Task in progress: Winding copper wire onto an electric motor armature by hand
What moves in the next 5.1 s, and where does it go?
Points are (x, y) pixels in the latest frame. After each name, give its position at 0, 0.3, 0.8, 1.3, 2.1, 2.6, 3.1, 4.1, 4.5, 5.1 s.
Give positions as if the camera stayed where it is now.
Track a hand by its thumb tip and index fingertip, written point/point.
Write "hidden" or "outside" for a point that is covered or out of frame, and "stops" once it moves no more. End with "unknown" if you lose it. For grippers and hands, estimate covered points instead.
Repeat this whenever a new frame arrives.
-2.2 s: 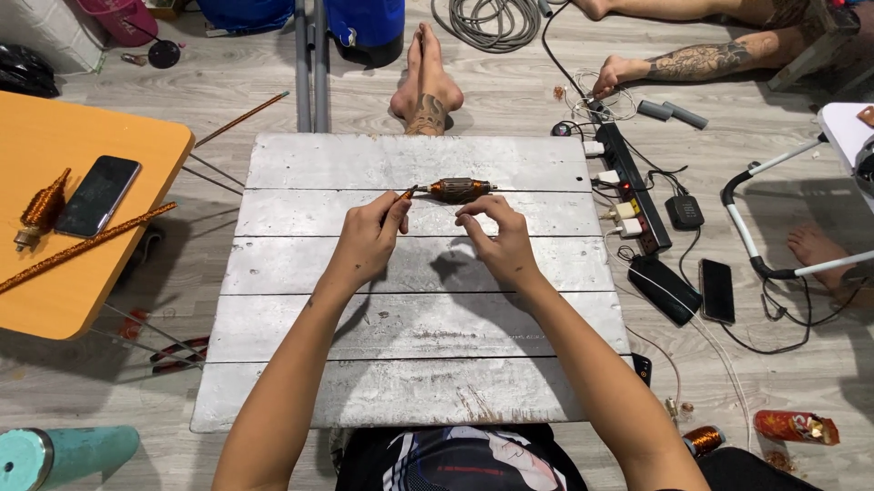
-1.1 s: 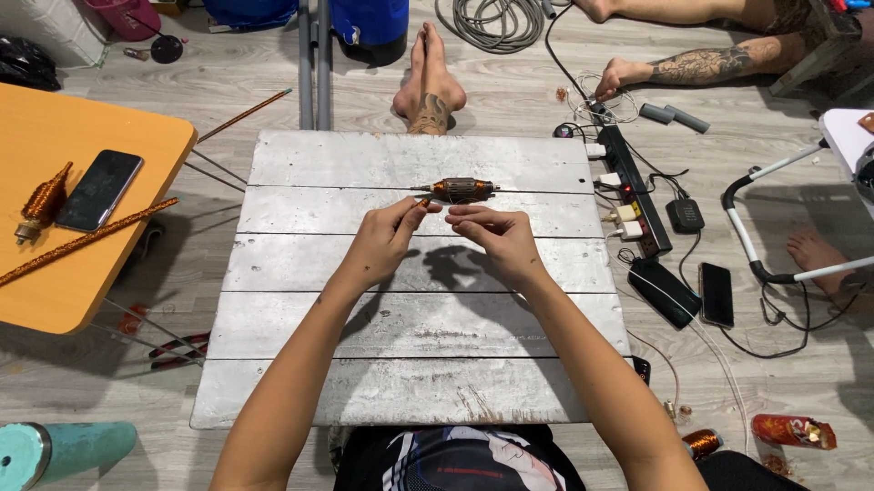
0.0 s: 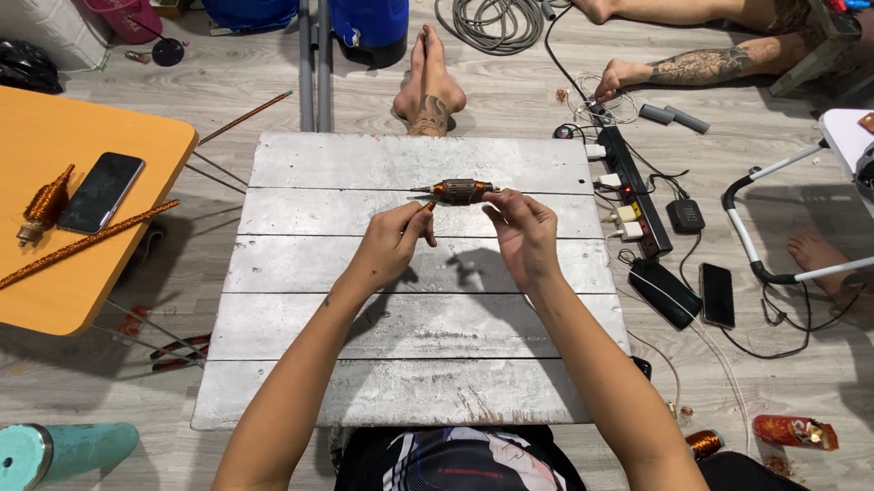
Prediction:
left hand: (430, 209)/(430, 236) (429, 206)/(429, 236) (435, 213)/(428, 240) (420, 198)/(414, 228) (425, 198)/(416, 226) (431, 202)/(419, 229) stops
right hand: (508, 199)/(502, 198) (519, 194)/(520, 203) (488, 213)/(484, 189) (523, 216)/(535, 212) (500, 329)/(485, 322) (491, 322)/(494, 338) (543, 309)/(526, 291) (541, 307)/(535, 268) (524, 284)/(531, 279) (453, 262)/(452, 253)

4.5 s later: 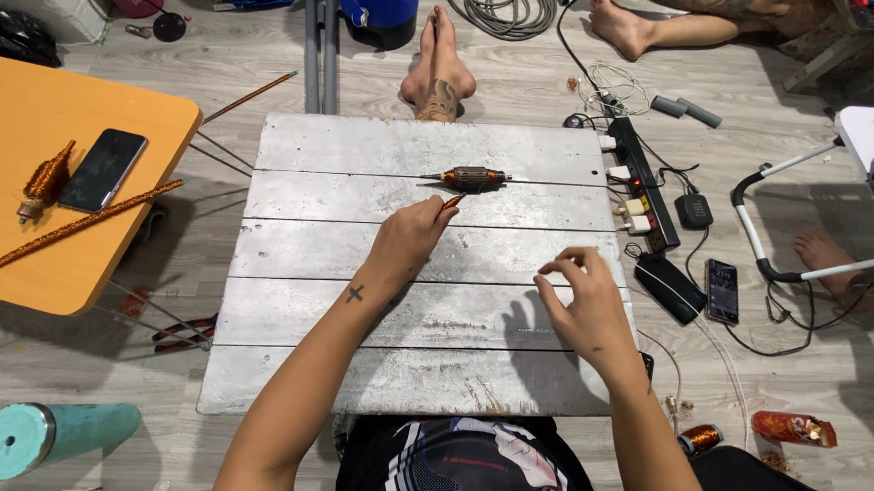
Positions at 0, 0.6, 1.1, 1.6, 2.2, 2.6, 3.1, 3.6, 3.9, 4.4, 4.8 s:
short stick wrapped in copper wire: (449, 205) (450, 204) (446, 200) (448, 200) (450, 204) (451, 204) (454, 206) (442, 198) (445, 198) (442, 194) (431, 187)
left hand: (455, 206)/(437, 222) (455, 207)/(437, 222) (452, 204)/(433, 219) (455, 204)/(442, 223) (459, 205)/(445, 226) (459, 205)/(453, 228) (457, 209)/(456, 237) (444, 201)/(444, 231) (448, 200)/(448, 231) (443, 198)/(441, 234) (434, 189)/(438, 227)
right hand: (536, 278)/(543, 273) (465, 255)/(464, 245) (464, 256)/(462, 248) (463, 246)/(468, 241) (460, 243)/(461, 241) (462, 247)/(462, 241) (467, 246)/(470, 240) (499, 244)/(492, 230) (504, 238)/(496, 230) (496, 250)/(491, 232) (527, 230)/(514, 229)

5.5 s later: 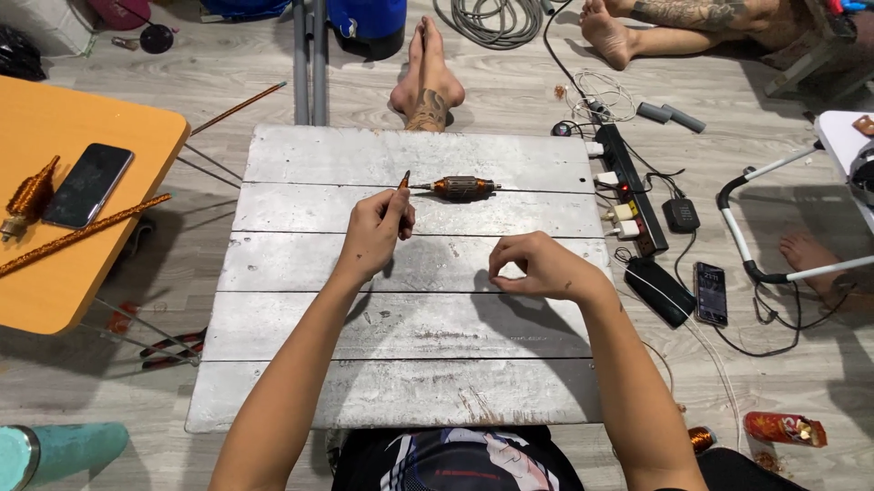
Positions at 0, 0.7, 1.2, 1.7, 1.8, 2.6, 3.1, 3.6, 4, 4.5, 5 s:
short stick wrapped in copper wire: (403, 187) (398, 183) (401, 185) (399, 185) (401, 185) (400, 185) (398, 184) (395, 182) (392, 178) (302, 152) (288, 158)
left hand: (404, 187)/(412, 225) (402, 185)/(409, 224) (405, 188)/(410, 226) (404, 188)/(409, 226) (405, 188)/(409, 226) (401, 187)/(410, 222) (400, 186)/(411, 219) (399, 185)/(409, 217) (392, 181)/(401, 214) (305, 154)/(318, 185) (288, 161)/(299, 195)
right hand: (498, 281)/(490, 278) (522, 219)/(518, 222) (530, 198)/(528, 193) (546, 216)/(538, 186) (540, 219)/(538, 177) (553, 205)/(518, 182) (565, 198)/(519, 186) (584, 184)/(554, 236) (552, 222)/(565, 239) (516, 251)/(540, 274) (521, 262)/(537, 276)

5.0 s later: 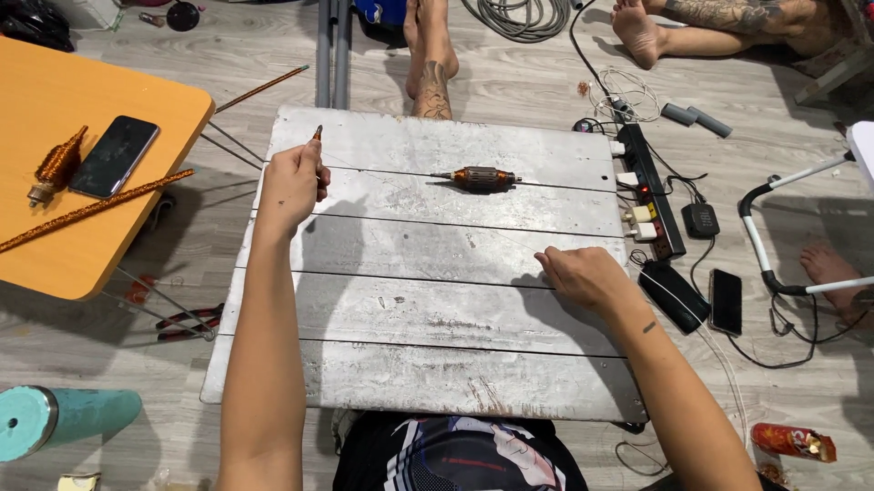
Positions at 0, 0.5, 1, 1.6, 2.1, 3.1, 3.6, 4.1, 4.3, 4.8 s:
short stick wrapped in copper wire: (315, 139) (331, 141) (446, 200) (472, 236) (472, 255) (473, 234) (486, 253) (467, 219) (479, 233) (474, 237)
left hand: (314, 142)/(324, 177) (332, 145)/(338, 185) (446, 200)/(431, 234) (469, 235)/(457, 246) (467, 256)/(456, 263) (465, 236)/(465, 245) (478, 257)/(471, 264) (463, 224)/(457, 236) (473, 236)/(466, 250) (469, 242)/(463, 249)
right hand: (542, 257)/(558, 272) (544, 262)/(554, 266) (505, 279)/(497, 247) (479, 245)/(481, 250) (481, 252)/(479, 252) (485, 246)/(482, 240) (491, 241)/(492, 239) stops

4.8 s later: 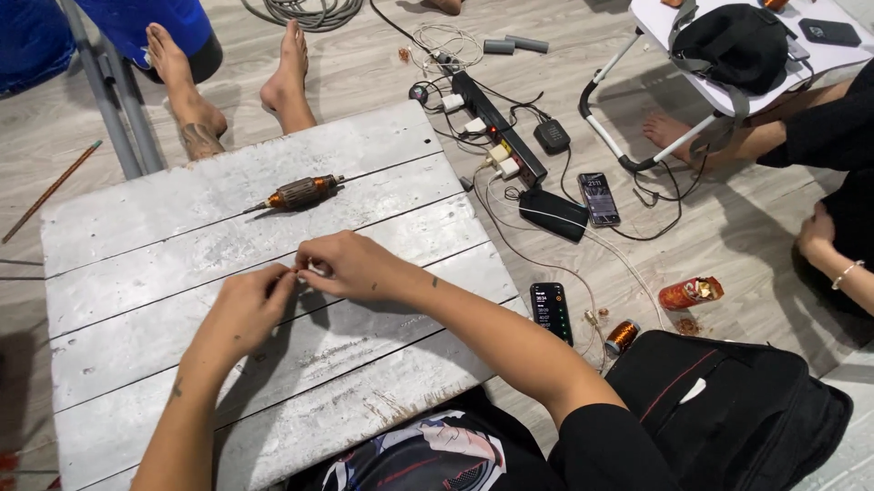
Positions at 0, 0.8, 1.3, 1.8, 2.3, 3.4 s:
short stick wrapped in copper wire: (295, 273) (307, 287) (279, 260) (282, 270) (313, 280) (310, 306)
left hand: (292, 280)/(297, 286) (294, 296)/(302, 297) (269, 276)/(276, 284) (279, 282)/(285, 287) (296, 290)/(298, 282) (298, 325)/(296, 305)
right hand: (307, 275)/(310, 274) (303, 263)/(308, 264) (299, 274)/(302, 271) (298, 281)/(300, 280) (317, 275)/(318, 271) (325, 315)/(318, 288)

